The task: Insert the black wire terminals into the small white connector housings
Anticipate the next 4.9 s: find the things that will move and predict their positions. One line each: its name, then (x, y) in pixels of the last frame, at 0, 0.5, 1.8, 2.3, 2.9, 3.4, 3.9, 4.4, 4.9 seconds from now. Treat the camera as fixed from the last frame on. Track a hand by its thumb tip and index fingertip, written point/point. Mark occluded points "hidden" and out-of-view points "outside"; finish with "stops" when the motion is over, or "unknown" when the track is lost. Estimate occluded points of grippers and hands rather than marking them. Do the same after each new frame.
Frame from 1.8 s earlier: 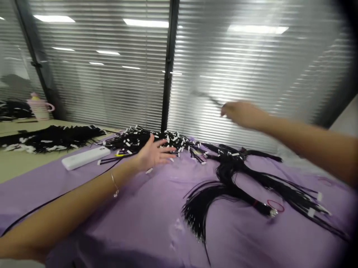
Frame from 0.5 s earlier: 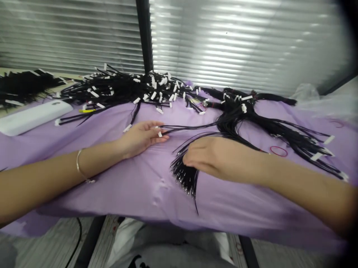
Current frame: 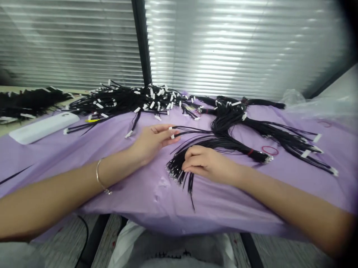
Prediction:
white connector housing with black wires: (172, 133) (168, 138) (181, 154) (181, 156) stops
black wire with metal terminal: hidden (191, 164) (198, 153) (202, 157) (203, 155) (204, 155) (203, 154) (201, 157) (200, 157)
left hand: (175, 132)/(176, 130) (171, 135)/(173, 134) (184, 155)/(188, 155) (185, 158)/(188, 158) (186, 157)/(188, 160) (186, 159)/(188, 160) stops
right hand: (185, 170)/(183, 173) (187, 167)/(187, 169) (197, 154)/(199, 160) (196, 158)/(196, 163) (196, 155)/(198, 162) (197, 158)/(195, 163) (195, 157)/(196, 163) stops

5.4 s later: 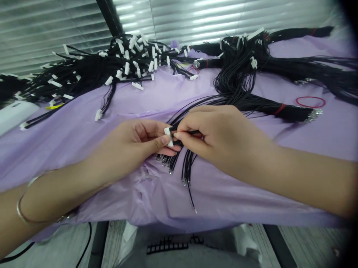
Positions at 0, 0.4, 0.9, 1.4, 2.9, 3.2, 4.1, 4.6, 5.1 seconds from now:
white connector housing with black wires: (169, 137) (169, 138) (163, 129) (162, 129) (160, 128) (160, 128) (165, 134) stops
black wire with metal terminal: hidden hidden hidden hidden hidden (187, 138) (198, 121) stops
left hand: (177, 141)/(180, 141) (177, 141)/(181, 140) (167, 130)/(170, 131) (168, 132)/(169, 134) (164, 130)/(166, 129) (166, 129)/(169, 129) (171, 136)/(173, 137) (171, 135)/(172, 138) (171, 135)/(175, 138)
right hand: (179, 133)/(185, 143) (178, 133)/(183, 141) (192, 156)/(195, 158) (184, 167)/(185, 165) (179, 160)/(172, 159) (180, 144)/(180, 146) (188, 126)/(188, 131) (189, 130)/(186, 134) (185, 123)/(189, 130)

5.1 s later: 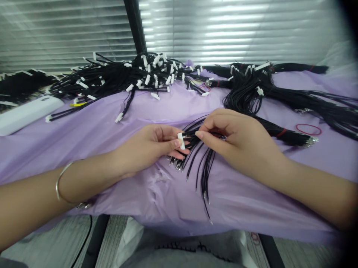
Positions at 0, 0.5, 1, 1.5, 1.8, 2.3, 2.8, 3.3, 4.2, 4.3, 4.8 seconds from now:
black wire with metal terminal: (213, 134) (213, 134) (211, 136) (206, 136) (202, 137) hidden hidden hidden hidden hidden hidden
black wire with metal terminal: hidden hidden hidden hidden hidden hidden (207, 156) (218, 138) (215, 141) stops
left hand: (187, 143)/(190, 146) (188, 144)/(189, 146) (189, 145)/(190, 148) (188, 145)/(190, 148) (189, 145)/(190, 149) (184, 137)/(185, 138) (184, 137)/(186, 139) (189, 143)/(190, 146) stops
right hand: (200, 135)/(203, 140) (201, 133)/(203, 140) (200, 137)/(204, 145) (196, 138)/(196, 144) (193, 139)/(191, 145) (211, 170)/(213, 175) (200, 161)/(196, 162) (206, 142)/(209, 146) (204, 143)/(207, 150) stops

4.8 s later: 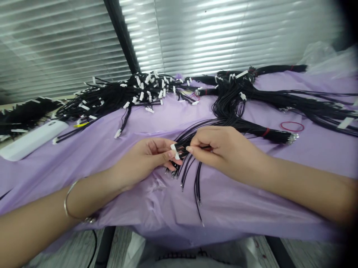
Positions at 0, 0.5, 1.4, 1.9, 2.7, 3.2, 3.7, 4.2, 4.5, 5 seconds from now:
black wire with metal terminal: (202, 147) (201, 150) (196, 150) (198, 149) (199, 148) (199, 148) (195, 149) (193, 150) (193, 149) hidden
left hand: (181, 153)/(182, 157) (180, 154)/(181, 156) (180, 158)/(187, 155) (180, 156)/(187, 154) (180, 154)/(183, 154) (179, 154)/(180, 156) (178, 154)/(182, 153) (179, 158)/(185, 154) (179, 153)/(182, 152) (174, 151)/(177, 148)
right hand: (192, 149)/(198, 157) (190, 151)/(195, 157) (189, 151)/(190, 156) (188, 151)/(189, 155) (190, 150)/(192, 153) (188, 149)/(190, 153) (185, 151)/(185, 154) (183, 152)/(184, 157) (185, 152)/(182, 152) (192, 170)/(190, 173)

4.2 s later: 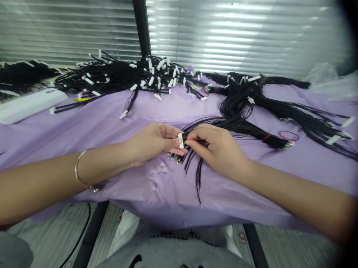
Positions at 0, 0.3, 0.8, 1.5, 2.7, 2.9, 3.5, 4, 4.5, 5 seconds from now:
black wire with metal terminal: hidden hidden (204, 154) (210, 136) (204, 139) (202, 139) hidden hidden hidden hidden
left hand: (187, 146)/(194, 143) (187, 141)/(191, 141) (183, 138)/(186, 136) (184, 141)/(192, 139) (186, 142)/(192, 140) (187, 142)/(191, 140) (185, 141)/(190, 139) (184, 141)/(188, 139) (186, 140)/(189, 139) (188, 140)/(188, 137)
right hand: (191, 141)/(191, 146) (194, 141)/(190, 141) (198, 158)/(195, 161) (200, 140)/(201, 146) (194, 139)/(194, 142) (193, 140)/(192, 145) (206, 161)/(200, 164) (199, 161)/(197, 163) (201, 142)/(199, 146) (193, 156)/(186, 154)

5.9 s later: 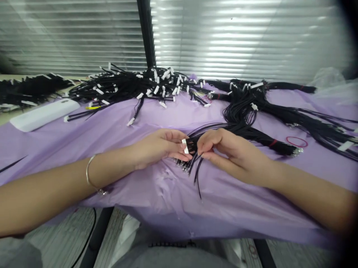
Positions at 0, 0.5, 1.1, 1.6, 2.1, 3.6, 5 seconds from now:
white connector housing with black wires: (185, 147) (187, 146) (187, 146) (187, 146) (185, 140) (178, 141) (180, 133)
left hand: (192, 146)/(195, 144) (191, 152)/(197, 146) (192, 150)/(199, 145) (191, 151)/(199, 146) (192, 142)/(195, 139) (184, 140)/(189, 135) (181, 134)/(182, 127)
right hand: (206, 157)/(203, 153) (204, 156)/(202, 158) (205, 148)/(204, 152) (203, 149)/(203, 153) (203, 144)/(196, 134) (196, 156)/(193, 156) (202, 141)/(202, 143)

